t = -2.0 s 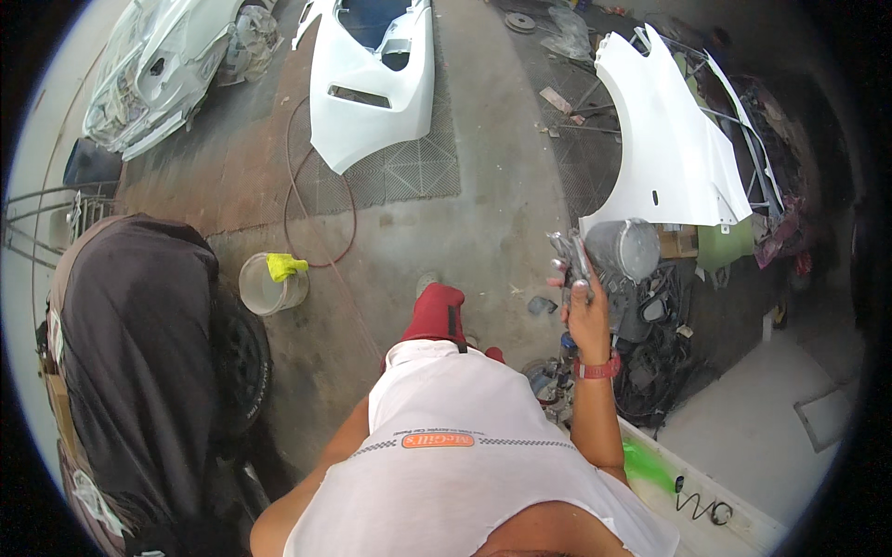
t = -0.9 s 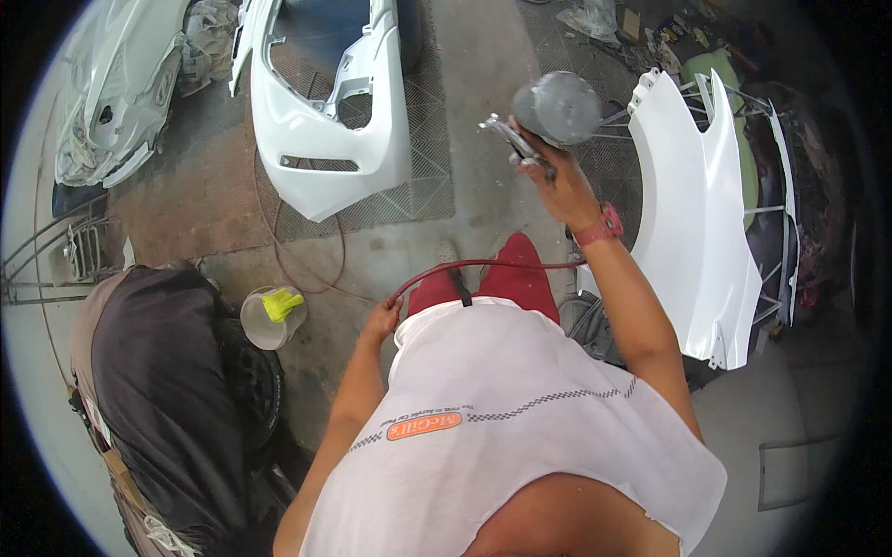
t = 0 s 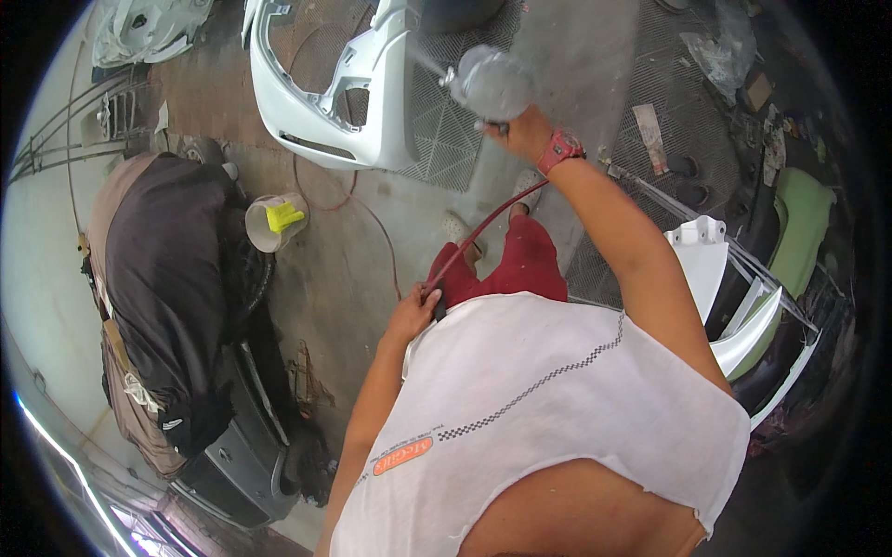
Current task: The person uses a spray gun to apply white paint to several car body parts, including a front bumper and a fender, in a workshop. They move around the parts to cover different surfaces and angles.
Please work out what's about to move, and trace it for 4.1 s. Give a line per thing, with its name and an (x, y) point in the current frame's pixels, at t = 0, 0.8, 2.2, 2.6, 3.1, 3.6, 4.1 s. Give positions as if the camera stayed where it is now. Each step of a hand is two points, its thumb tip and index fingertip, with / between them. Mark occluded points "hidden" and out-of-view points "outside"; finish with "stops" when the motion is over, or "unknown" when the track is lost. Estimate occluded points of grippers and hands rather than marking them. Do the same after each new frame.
metal spray gun with paint cup: (485, 89) (443, 191) hidden hidden hidden outside outside
red air hose: (453, 259) (465, 267) (499, 71) (523, 8) (559, 10) (581, 91) (588, 108)
left hand: (438, 292)/(428, 288) (455, 281)/(448, 278) (476, 116)/(473, 134) (508, 39)/(512, 60) (556, 31)/(561, 48) (582, 116)/(580, 127) (589, 134)/(584, 145)
right hand: (475, 128)/(479, 106) (453, 209)/(459, 194) unknown

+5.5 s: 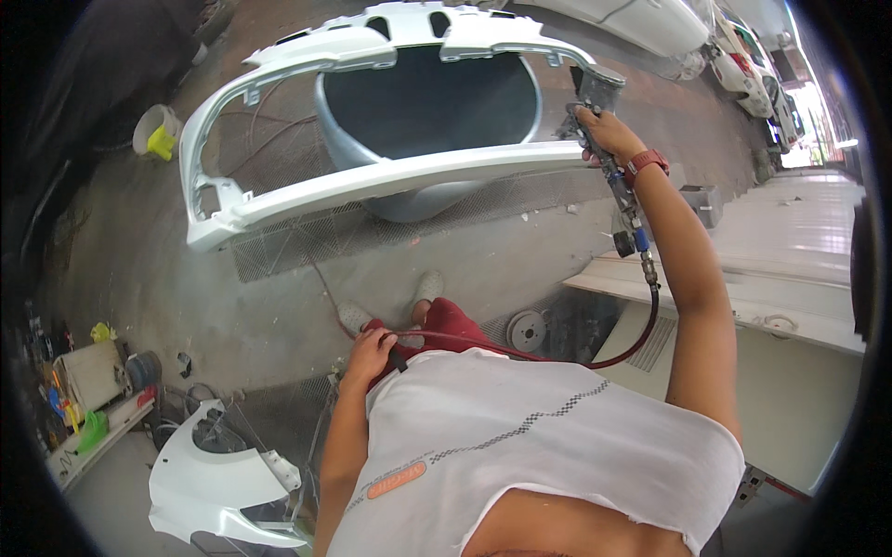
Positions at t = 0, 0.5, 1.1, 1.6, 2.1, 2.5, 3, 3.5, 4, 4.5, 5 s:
metal spray gun with paint cup: (588, 106) (288, 133) (269, 108) (410, 78) (451, 76) (345, 59) (213, 111) (202, 172) (267, 65) outside outside
red air hose: (415, 333) (352, 353) (281, 352) (219, 348) (223, 357) (201, 383) (180, 364) (176, 349) (201, 312) (242, 288) (269, 264)
left hand: (394, 337)/(389, 335) (329, 361)/(328, 359) (262, 375)/(262, 374) (193, 420)/(199, 410) (190, 424)/(203, 415) (171, 434)/(180, 419) (154, 400)/(167, 392) (154, 379)/(168, 375) (180, 344)/(194, 349) (217, 352)/(237, 361) (240, 336)/(261, 349)
right hand: (575, 107)/(580, 132) (270, 150)/(304, 169) (244, 141)/(272, 144) (395, 68)/(380, 88) (442, 62)/(415, 78) (333, 53)/(319, 82) (194, 127)/(205, 147) (187, 187)/(203, 197) (243, 83)/(257, 98) outside outside

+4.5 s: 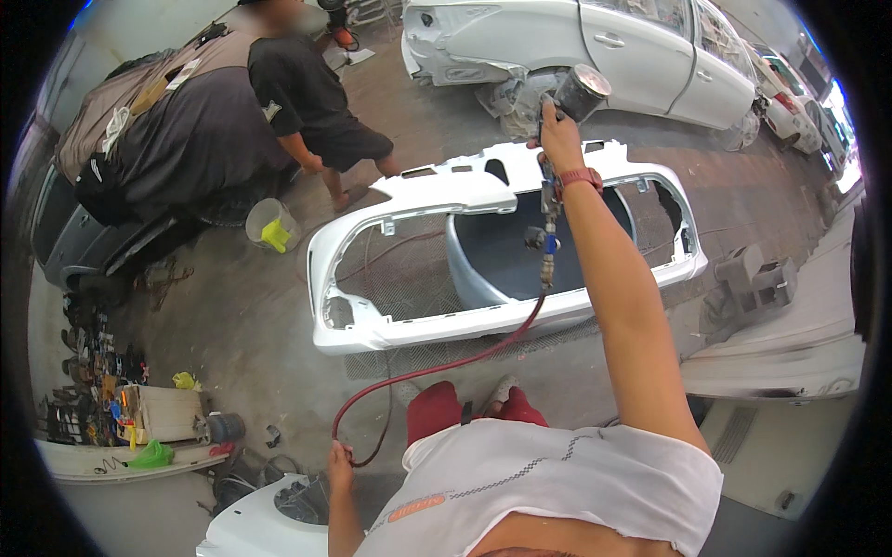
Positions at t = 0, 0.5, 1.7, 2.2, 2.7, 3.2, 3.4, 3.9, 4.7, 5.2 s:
metal spray gun with paint cup: (564, 103) (580, 45) (672, 173) (716, 207) (651, 171) (640, 161) (680, 172) (716, 224) (685, 178) (692, 170)
red air hose: (365, 391) (396, 376) (532, 407) (550, 403) (559, 401) (554, 395) (576, 390) (616, 377) (609, 397) (608, 402)
left hand: (332, 441)/(350, 451) (362, 432)/(380, 445) (504, 433)/(501, 456) (560, 411)/(555, 430) (550, 414)/(547, 434) (525, 415)/(517, 435) (543, 411)/(535, 431) (603, 395)/(592, 417) (597, 429)/(589, 451) (596, 429)/(587, 447)
right hand: (543, 100)/(535, 123) (560, 37)/(554, 61) (663, 184)/(660, 187) (704, 210)/(704, 215) (648, 193)/(648, 189) (636, 182)/(637, 186) (673, 189)/(674, 191) (710, 235)/(707, 238) (682, 198)/(677, 189) (687, 186)/(684, 189)

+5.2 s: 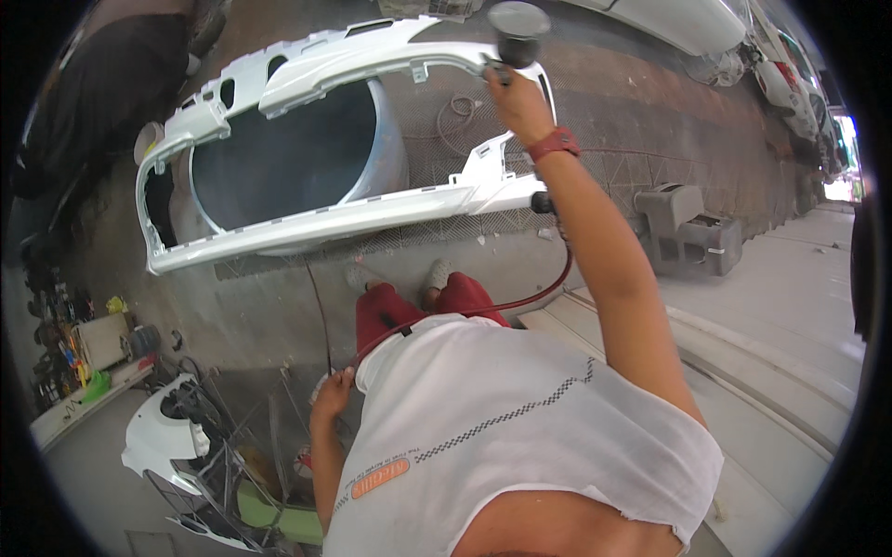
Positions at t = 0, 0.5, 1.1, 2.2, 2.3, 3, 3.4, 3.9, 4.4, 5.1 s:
metal spray gun with paint cup: (511, 49) (571, 121) (544, 121) (507, 207) (503, 211) (534, 259) (292, 269) (166, 267) (179, 269) (424, 314)
red air hose: (379, 340) (384, 327) (411, 332) (332, 364) (331, 364) (333, 362) (300, 361) (271, 370) (283, 362) (261, 331)
left hand: (349, 369)/(348, 383) (358, 347)/(356, 363) (384, 346)/(376, 357) (303, 371)/(304, 380) (301, 373)/(302, 383) (308, 375)/(310, 384) (282, 380)/(285, 386) (253, 393)/(258, 397) (265, 377)/(271, 381) (240, 363)/(248, 370)
right hand: (487, 73)/(498, 78) (554, 137)/(557, 149) (530, 139)/(544, 159) (469, 214)/(479, 229) (465, 221)/(478, 235) (495, 274)/(501, 273) (282, 314)/(293, 284) (164, 299)/(180, 289) (178, 310)/(200, 292) (396, 315)/(393, 295)

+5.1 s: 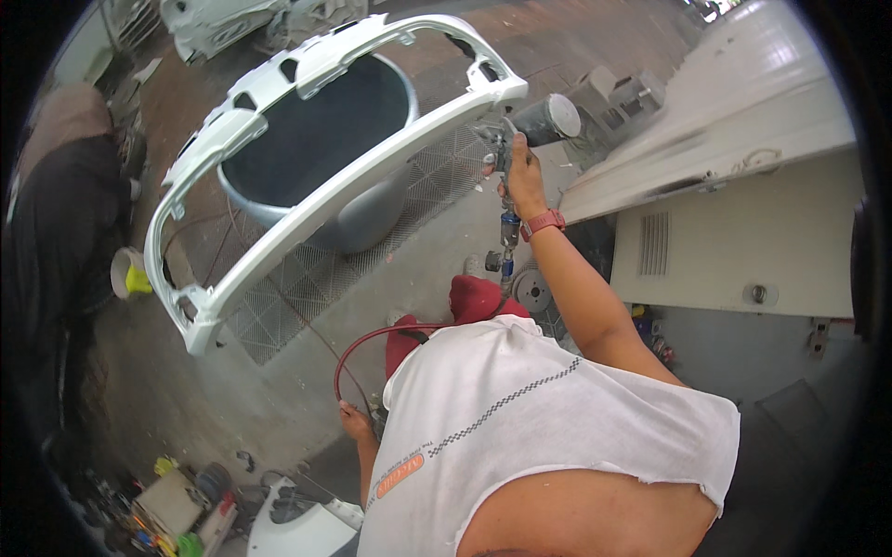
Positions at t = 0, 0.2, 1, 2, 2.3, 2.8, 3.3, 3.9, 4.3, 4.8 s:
metal spray gun with paint cup: (530, 130) (568, 152) (554, 118) (556, 90) (552, 72) (569, 88) (414, 67) (234, 198) (226, 371) (248, 377)
red air hose: (346, 354) (337, 334) (459, 289) (492, 282) (484, 298) (357, 383) (259, 410) (227, 381) (214, 412) (209, 420)
left hand: (342, 399)/(352, 407) (324, 386)/(337, 393) (468, 321)/(465, 346) (491, 300)/(485, 318) (482, 322)/(477, 338) (365, 424)/(365, 428) (257, 435)/(255, 440) (214, 406)/(217, 413) (193, 419)/(194, 421) (189, 425)/(187, 425)
right hand: (516, 134)/(494, 149) (557, 148)/(534, 158) (553, 116)/(539, 127) (563, 100)/(549, 109) (553, 76)/(543, 94) (556, 68)/(540, 74) (402, 49)/(387, 63) (231, 221)/(240, 223) (223, 388)/(221, 363) (231, 386)/(241, 368)

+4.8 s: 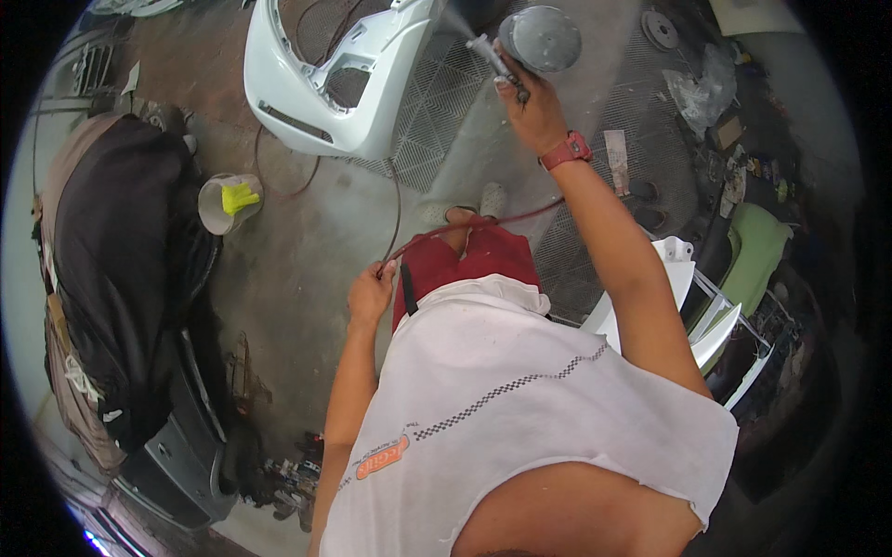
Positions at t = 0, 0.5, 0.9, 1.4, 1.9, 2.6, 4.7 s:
metal spray gun with paint cup: (517, 54) (440, 179) (420, 189) (446, 205) (347, 199) (335, 188) (302, 199)
red air hose: (421, 238) (444, 253) (397, 269) (319, 283) (305, 275) (302, 265) (259, 263)
left hand: (395, 263)/(386, 272) (430, 268)/(420, 271) (372, 279)/(366, 280) (288, 312)/(287, 315) (298, 320)/(283, 299) (295, 310)/(281, 290) (268, 298)/(257, 288)
right hand: (493, 82)/(493, 61) (445, 198)/(453, 181) (415, 209)/(426, 199) (425, 209)/(440, 195) (327, 207)/(338, 189) (319, 193)/(328, 176) (291, 192)/(298, 191)

